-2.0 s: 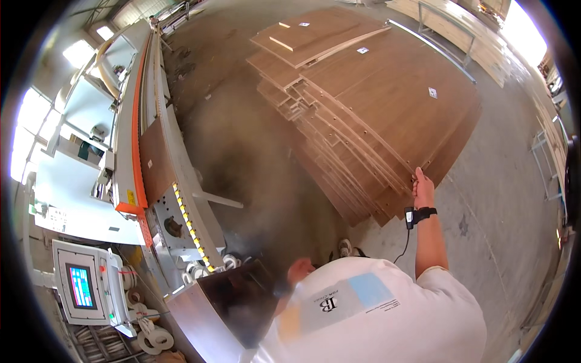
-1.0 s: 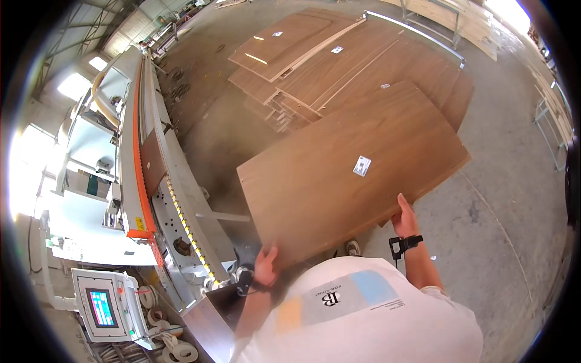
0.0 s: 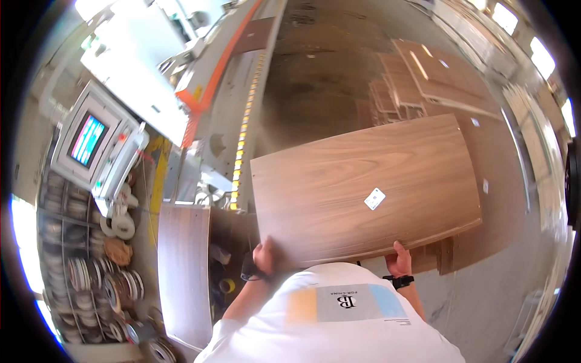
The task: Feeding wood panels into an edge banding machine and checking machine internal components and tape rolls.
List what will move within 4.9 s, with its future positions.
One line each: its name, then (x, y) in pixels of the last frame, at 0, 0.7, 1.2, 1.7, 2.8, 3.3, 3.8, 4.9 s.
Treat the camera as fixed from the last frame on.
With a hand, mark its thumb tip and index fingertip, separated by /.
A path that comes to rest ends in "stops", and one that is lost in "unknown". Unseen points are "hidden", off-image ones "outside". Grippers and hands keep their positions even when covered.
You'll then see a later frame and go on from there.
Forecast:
brown rectangular wood panel: (365, 192) (243, 212) (223, 205) (218, 187) (257, 50) stops
grooved brown rectangular wood panel: (488, 186) (488, 186) (488, 186) (488, 186) (488, 186) (488, 186) (476, 197) (444, 216)
left hand: (268, 234)/(274, 243) (230, 295)/(236, 292) (243, 293)/(250, 291) (239, 279)/(249, 280) (255, 244)/(256, 244) (284, 221)/(286, 222) (302, 247)/(305, 247) (398, 238)/(400, 237)
right hand: (395, 242)/(398, 230) (282, 201)/(281, 200) (256, 187)/(261, 193) (247, 169)/(255, 176) (326, 189)/(328, 193) (427, 238)/(429, 239) (453, 236)/(461, 236) (433, 278)/(423, 279)

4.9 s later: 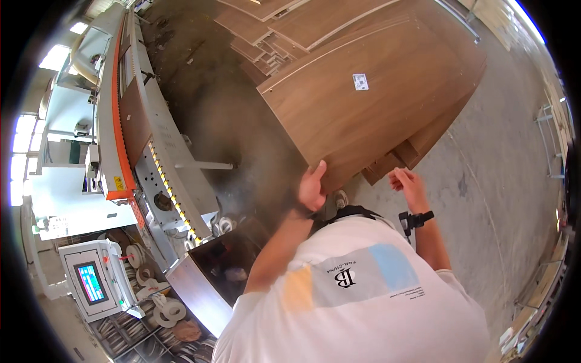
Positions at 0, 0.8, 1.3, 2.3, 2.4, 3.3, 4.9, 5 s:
grooved brown rectangular wood panel: (363, 98) (279, 163) (202, 218) (154, 264) (151, 262) (111, 154) stops
left hand: (323, 160)/(328, 155) (251, 239)/(250, 229) (238, 279)/(235, 271) (252, 296)/(258, 292) (252, 294)/(257, 289) (216, 251)/(224, 247) (257, 209)/(260, 210) (258, 214)/(260, 214)
right hand: (397, 168)/(389, 174) (371, 164)/(360, 158) (282, 172)/(273, 170) (198, 217)/(209, 214) (197, 215)/(207, 212) (198, 172)/(206, 175) (327, 47)/(322, 52) (325, 48)/(319, 53)

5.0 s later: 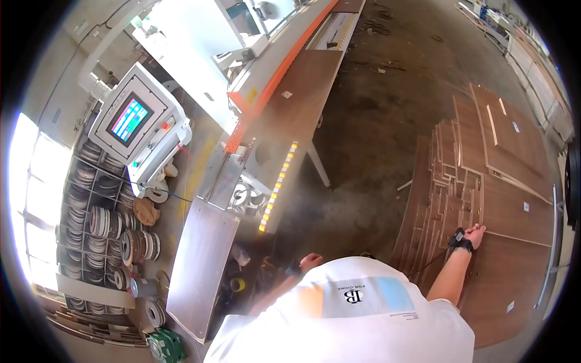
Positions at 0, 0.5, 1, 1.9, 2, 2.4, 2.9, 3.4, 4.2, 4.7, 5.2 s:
narrow brown wood panel: (517, 211) (483, 232) (454, 245) (256, 233) (239, 234) (192, 227) (195, 216) (196, 191) (269, 147) stops
left hand: (321, 256)/(321, 256) (351, 242)/(353, 243) (363, 242)/(368, 240) (223, 282)/(227, 277) (219, 289)/(224, 284) (208, 295)/(219, 298) (220, 297)/(217, 299) (222, 287)/(223, 287) (242, 250)/(241, 245) (282, 260)/(284, 257) (312, 252)/(313, 249)
right hand: (485, 224)/(479, 222) (422, 259)/(418, 260) (432, 269)/(423, 265) (343, 213)/(342, 211) (322, 208)/(322, 207) (262, 193)/(263, 195) (257, 197)/(263, 205) (261, 176)/(268, 183) (308, 165)/(310, 171) (377, 249)/(376, 249) (425, 343)/(417, 341)

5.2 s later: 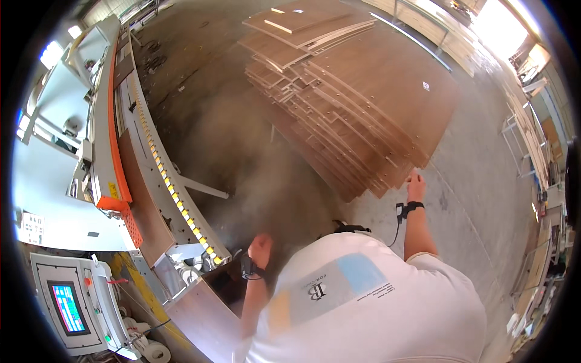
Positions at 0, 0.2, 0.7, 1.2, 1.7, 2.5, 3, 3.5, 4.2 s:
large brown wood panel with holes: (390, 89) (390, 89) (387, 90) (395, 92) (403, 123) (414, 144) (399, 164) (329, 233) (235, 310)
left hand: (268, 236)/(267, 235) (285, 240)/(282, 237) (323, 263)/(320, 261) (331, 252)/(329, 251) (335, 224)/(335, 221) (329, 132)/(316, 142) (293, 208)/(292, 216) (256, 318)/(261, 317) (247, 360)/(229, 359)
right hand: (413, 167)/(408, 175) (432, 156)/(431, 163) (420, 142)/(422, 148) (429, 148)/(424, 153) (429, 205)/(422, 205) (460, 212)/(451, 212) (455, 220)/(446, 220) (440, 220)/(434, 224) (375, 252)/(370, 254)

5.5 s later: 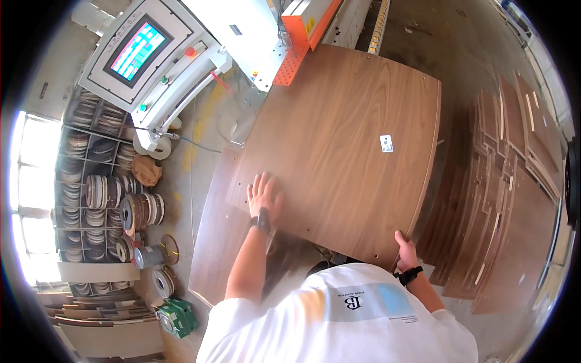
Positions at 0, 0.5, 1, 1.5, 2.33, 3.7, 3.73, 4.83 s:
large brown wood panel with holes: (343, 150) (351, 122) outside stops
large brown wood panel with holes: (517, 250) (517, 250) (517, 250) (517, 250) (518, 248) (493, 277) (493, 278) (471, 275)
left hand: (280, 191)/(272, 175) (320, 191)/(314, 174) (323, 253)/(323, 250) (319, 228)/(319, 230) (341, 260)/(343, 256) (436, 223)/(434, 221) (447, 218)/(445, 216) (414, 222)/(401, 220)
right hand: (397, 230)/(396, 227) (412, 186)/(409, 186) (417, 234)/(414, 233) (458, 310)/(453, 305) (482, 295)/(472, 294) (436, 328)/(433, 327) (436, 329)/(433, 328) (438, 340)/(433, 333)

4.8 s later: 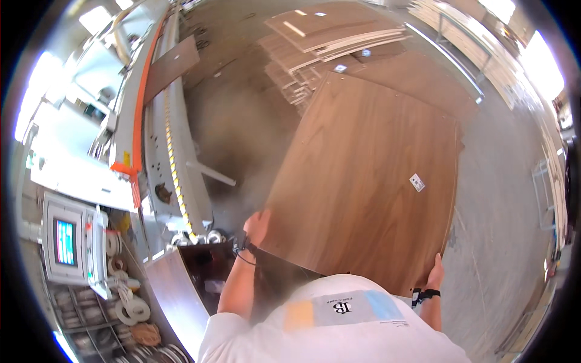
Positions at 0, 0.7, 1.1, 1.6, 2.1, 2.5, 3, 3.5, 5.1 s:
large brown wood panel with holes: (368, 181) (239, 242) (215, 264) (200, 261) (182, 247) (190, 221) (177, 198) (174, 172) (171, 107)
left hand: (267, 208)/(263, 216) (206, 310)/(211, 309) (200, 321)/(192, 321) (210, 309)/(197, 302) (200, 302)/(189, 295) unknown
right hand: (440, 251)/(430, 250) (373, 228)/(369, 233) (333, 246)/(338, 248) (291, 255)/(298, 247) (277, 250)/(283, 245) (266, 229)/(272, 224) (248, 196)/(257, 193) (255, 169)/(259, 172) (420, 187)/(413, 188)

